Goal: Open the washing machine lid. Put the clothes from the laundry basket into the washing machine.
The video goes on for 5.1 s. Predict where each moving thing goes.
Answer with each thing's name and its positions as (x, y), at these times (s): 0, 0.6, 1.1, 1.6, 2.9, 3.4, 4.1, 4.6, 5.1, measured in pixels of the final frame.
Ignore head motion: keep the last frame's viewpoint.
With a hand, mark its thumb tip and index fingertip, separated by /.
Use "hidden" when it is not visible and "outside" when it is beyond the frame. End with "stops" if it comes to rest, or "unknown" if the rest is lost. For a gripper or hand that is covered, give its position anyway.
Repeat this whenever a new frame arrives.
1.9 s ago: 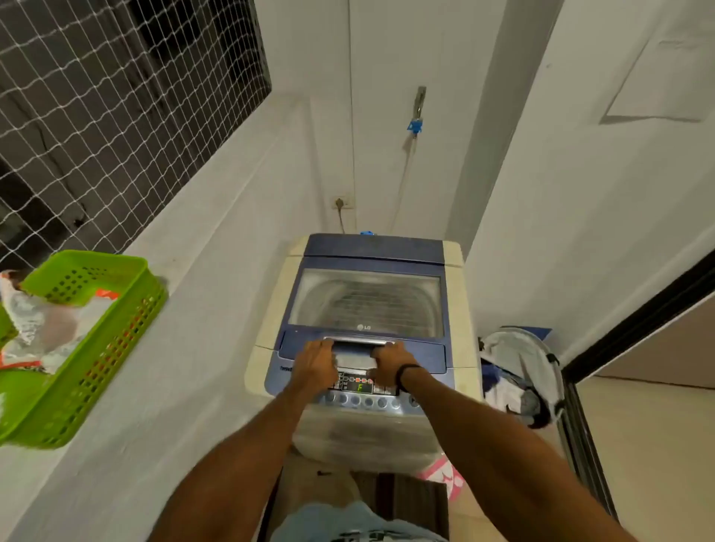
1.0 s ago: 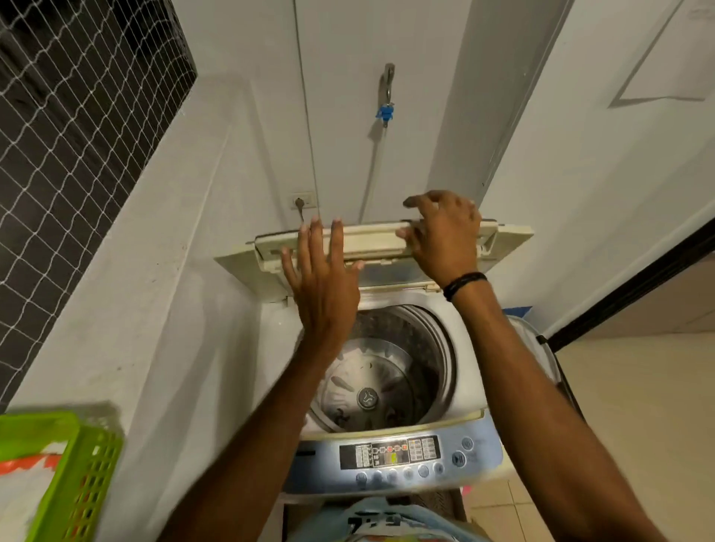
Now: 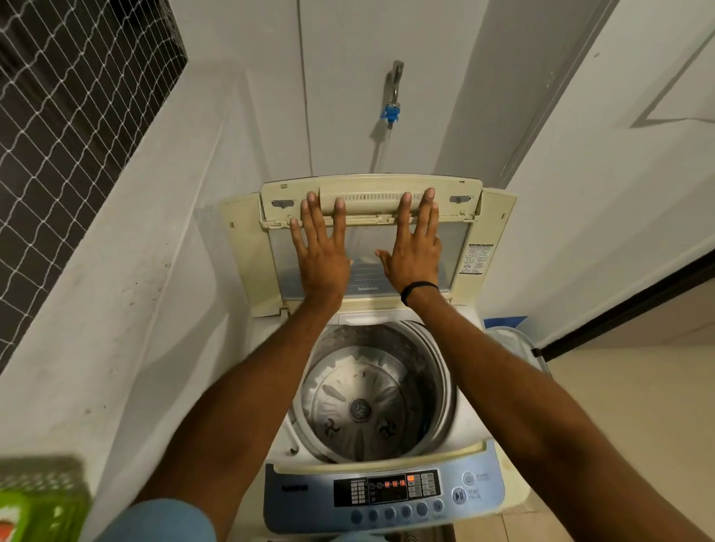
navy and pale blue clothes bundle: (486, 378) (486, 378) (486, 378) (486, 378) (491, 364) (569, 365) (380, 343) (373, 395) (373, 395)
left hand: (352, 263)/(329, 203) (352, 319)/(329, 272) (515, 508)/(502, 508) (585, 512)/(568, 504) (514, 401)/(497, 397) unknown
right hand: (379, 254)/(414, 199) (417, 344)/(422, 315) (552, 429)/(543, 425) (597, 457)/(588, 456) (515, 361)/(521, 370) (649, 333)/(640, 338) (475, 344)/(451, 345) (469, 366)/(467, 371) (548, 404)/(547, 412)

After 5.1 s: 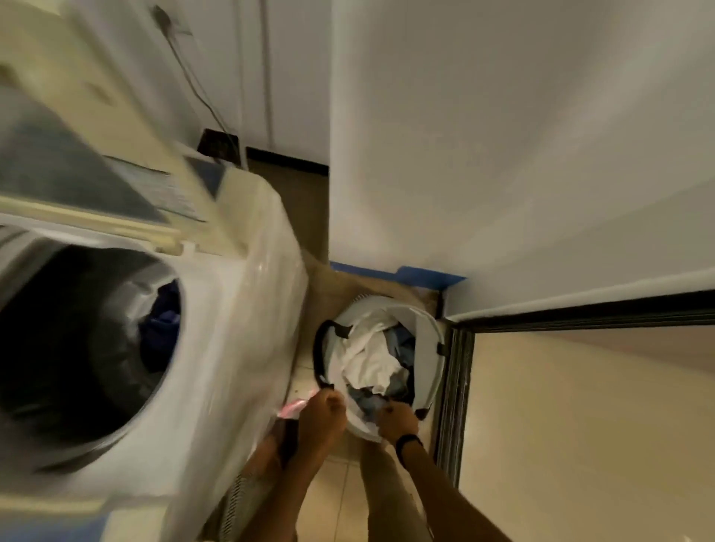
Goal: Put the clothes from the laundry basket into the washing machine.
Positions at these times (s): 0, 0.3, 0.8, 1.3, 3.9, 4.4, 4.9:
white garment: (371, 358) (371, 358) (378, 371) (356, 523) (65, 403) hidden hidden
light blue jeans: (399, 352) (399, 352) (399, 352) hidden hidden (49, 244) (104, 417)
left hand: (343, 402)/(344, 401) (358, 381)/(358, 383) unknown
right hand: (379, 411)/(378, 418) (378, 366)/(387, 363) (386, 371)/(389, 376) outside/(373, 425) unknown

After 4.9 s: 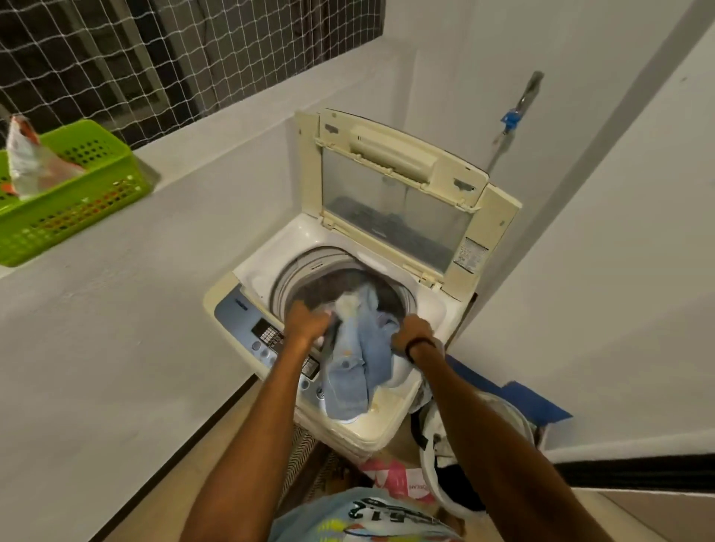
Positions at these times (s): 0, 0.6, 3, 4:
light blue jeans: (357, 352) (373, 329) hidden (330, 317)
white garment: hidden hidden (386, 306) (337, 337)
left hand: (337, 315)/(325, 308) (366, 312)/(363, 300) (361, 291)/(359, 271) (480, 436)/(477, 437)
right hand: (396, 332)/(411, 330) (387, 290)/(386, 285) (424, 289)/(438, 269) (492, 465)/(495, 468)

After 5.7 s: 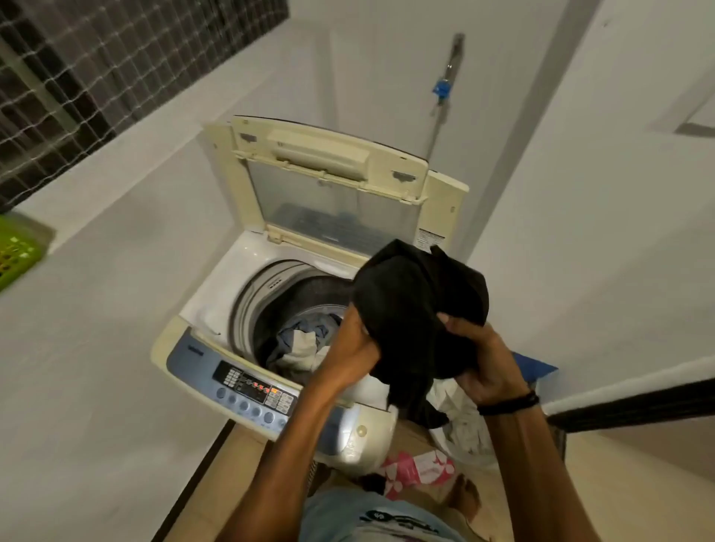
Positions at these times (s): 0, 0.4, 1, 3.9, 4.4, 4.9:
black garment: (419, 318) (346, 154) (297, 281) (323, 355) stops
white garment: (460, 413) (460, 413) hidden hidden (447, 348) (342, 268)
left hand: (406, 355)/(409, 336) (383, 337)/(360, 307) (271, 305)/(250, 300) unknown
right hand: (442, 316)/(430, 298) (390, 72)/(301, 76) (330, 302)/(355, 277) unknown

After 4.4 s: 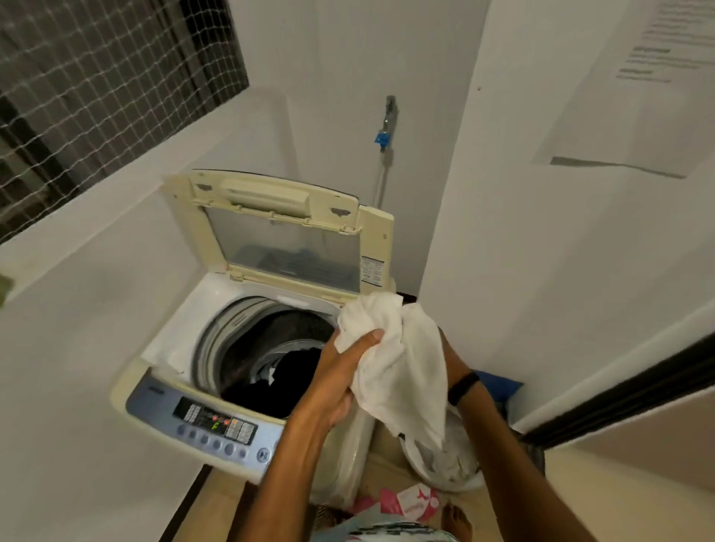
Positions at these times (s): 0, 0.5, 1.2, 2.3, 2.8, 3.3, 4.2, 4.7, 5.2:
white garment: (397, 363) (296, 297) (281, 378) stops
white garment: hidden hidden hidden (448, 464) (452, 404) (483, 380) (491, 377) (349, 324) (275, 308)
left hand: (376, 331)/(379, 323) (255, 282)/(237, 255) (390, 413)/(389, 410) (430, 449)/(431, 449) unknown

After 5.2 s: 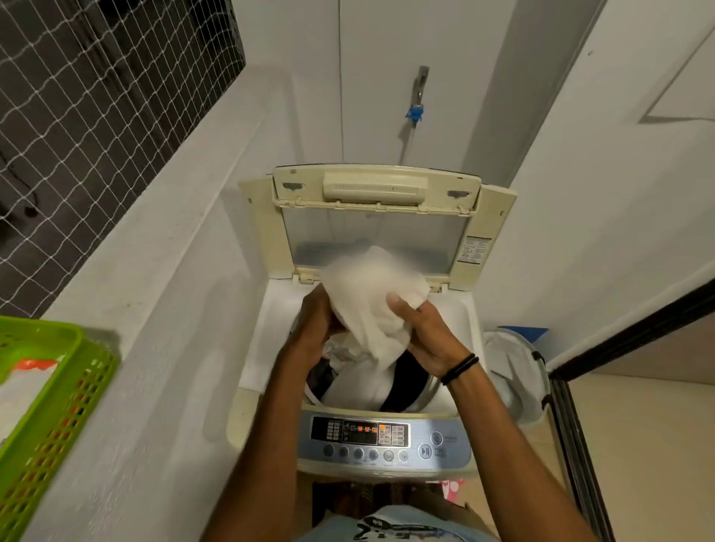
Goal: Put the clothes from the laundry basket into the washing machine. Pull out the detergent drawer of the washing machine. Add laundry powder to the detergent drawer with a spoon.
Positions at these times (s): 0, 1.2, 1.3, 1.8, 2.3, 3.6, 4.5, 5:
white garment: (372, 304) (345, 365) stops
white and orange laundry powder bag: (22, 391) (22, 391) (22, 391) (22, 391) (22, 391) (22, 391) (28, 409) (17, 410)
left hand: (339, 294)/(343, 292) (364, 280)/(367, 295) (361, 282)/(367, 299) (360, 296)/(362, 311) (350, 343)/(352, 352) outside outside outside
right hand: (389, 299)/(381, 289) (377, 279)/(366, 295) (378, 281)/(366, 299) (375, 299)/(365, 319) (378, 348)/(375, 351) outside (28, 378)/(45, 375) (59, 382)/(48, 369)

